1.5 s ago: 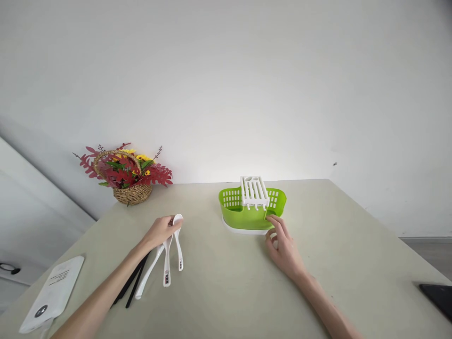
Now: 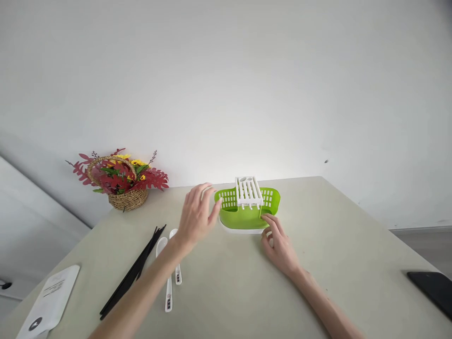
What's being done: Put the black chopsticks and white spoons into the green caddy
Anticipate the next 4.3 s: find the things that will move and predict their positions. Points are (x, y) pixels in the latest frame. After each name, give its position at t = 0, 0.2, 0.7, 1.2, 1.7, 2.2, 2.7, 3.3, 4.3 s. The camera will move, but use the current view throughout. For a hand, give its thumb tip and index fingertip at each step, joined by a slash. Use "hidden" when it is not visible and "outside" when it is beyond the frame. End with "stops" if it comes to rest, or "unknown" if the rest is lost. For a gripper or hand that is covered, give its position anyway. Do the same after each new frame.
green caddy with white rack: (247, 207) (247, 207) (215, 199) (178, 200) stops
left hand: (220, 202)/(219, 190) (261, 203)/(255, 181) (220, 194)/(219, 179) (174, 193)/(173, 181) (244, 227)/(248, 221) (259, 235)/(266, 243) stops
right hand: (266, 235)/(260, 219) (268, 234)/(260, 218) (272, 231)/(269, 219) (266, 235)/(262, 226) (265, 237)/(261, 228) (256, 253)/(248, 257) stops

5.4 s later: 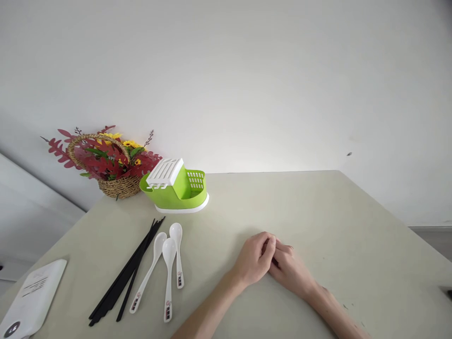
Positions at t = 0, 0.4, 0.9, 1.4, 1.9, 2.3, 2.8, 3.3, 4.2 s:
bunch of black chopsticks: (129, 271) (129, 271) (129, 271) (129, 271) (132, 264) (130, 258) (196, 265) (242, 277) (239, 289)
left hand: (276, 238)/(282, 251) (275, 239)/(282, 251) (274, 243)/(282, 249) (130, 270)/(118, 261) (115, 297)/(121, 276) (108, 298)/(115, 280) (178, 297)/(186, 289) (207, 323)/(229, 279) (174, 280)/(154, 261)
right hand: (269, 256)/(263, 263) (269, 256)/(262, 263) (267, 256)/(262, 264) (267, 257)/(261, 265) (267, 256)/(262, 264) (268, 256)/(262, 263) (272, 248)/(267, 254) (276, 243)/(271, 248) (284, 241)/(278, 245)

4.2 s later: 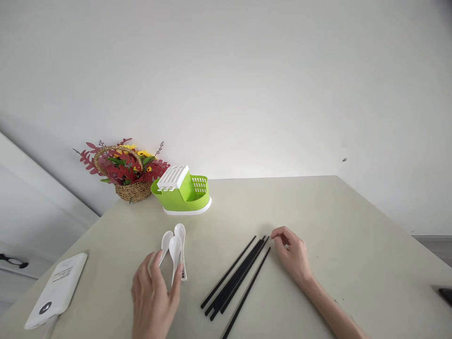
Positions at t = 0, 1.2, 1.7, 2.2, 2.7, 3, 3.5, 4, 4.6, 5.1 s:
green caddy with white rack: (182, 193) (182, 193) (182, 193) (182, 193) (182, 193) (182, 193) (182, 193) (183, 190) (217, 191) (260, 198)
bunch of white spoons: (174, 254) (175, 246) (180, 242) (273, 266) (293, 271) (295, 276) (291, 287) stops
left hand: (180, 268)/(164, 252) (174, 256)/(163, 248) (175, 257)/(176, 253) (259, 285)/(264, 268) (275, 288)/(282, 270) (276, 293)/(281, 270) (292, 306)/(282, 271) (186, 186)/(168, 173) (234, 196)/(223, 177) (267, 210)/(273, 185)
right hand: (278, 238)/(273, 242) (276, 237)/(271, 242) (280, 236)/(275, 239) (316, 225)/(313, 224) (320, 224)/(317, 223) (318, 224)/(316, 223) (317, 225)/(314, 224) (315, 226)/(311, 224) (313, 227)/(309, 225) (309, 226)/(304, 225)

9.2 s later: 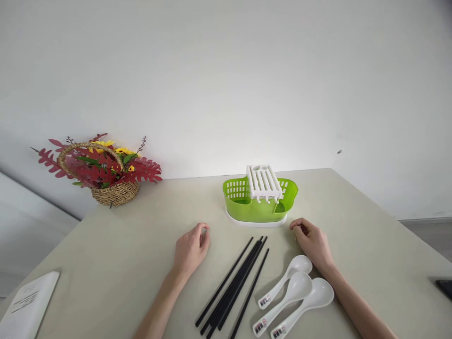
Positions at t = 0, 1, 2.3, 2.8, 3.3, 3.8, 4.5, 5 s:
pair of black chopsticks: hidden hidden hidden hidden (224, 285) (223, 282) (210, 244) (210, 245)
left hand: (207, 234)/(208, 232) (207, 234)/(208, 232) (207, 234)/(209, 232) (239, 271)/(235, 257) (242, 271)/(237, 258) (238, 267)/(236, 258) (220, 242)/(216, 243) (222, 243)/(216, 245)

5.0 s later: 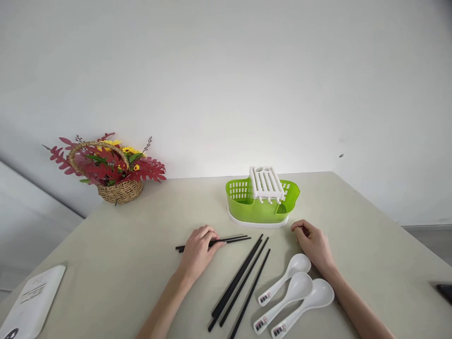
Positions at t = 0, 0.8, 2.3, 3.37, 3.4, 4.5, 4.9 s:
pair of black chopsticks: (213, 243) (185, 228) (238, 248) (242, 240) (242, 239) (239, 179) (243, 177)
left hand: (225, 241)/(219, 243) (194, 228)/(191, 244) (235, 243)/(247, 251) (229, 235)/(234, 240) (229, 235)/(233, 239) (249, 177)/(239, 185) (249, 175)/(244, 180)
right hand: (297, 230)/(293, 233) (297, 229)/(292, 232) (277, 252)/(270, 248) (279, 249)/(272, 244) (278, 250)/(272, 244) (291, 228)/(285, 237) (289, 226)/(282, 235)

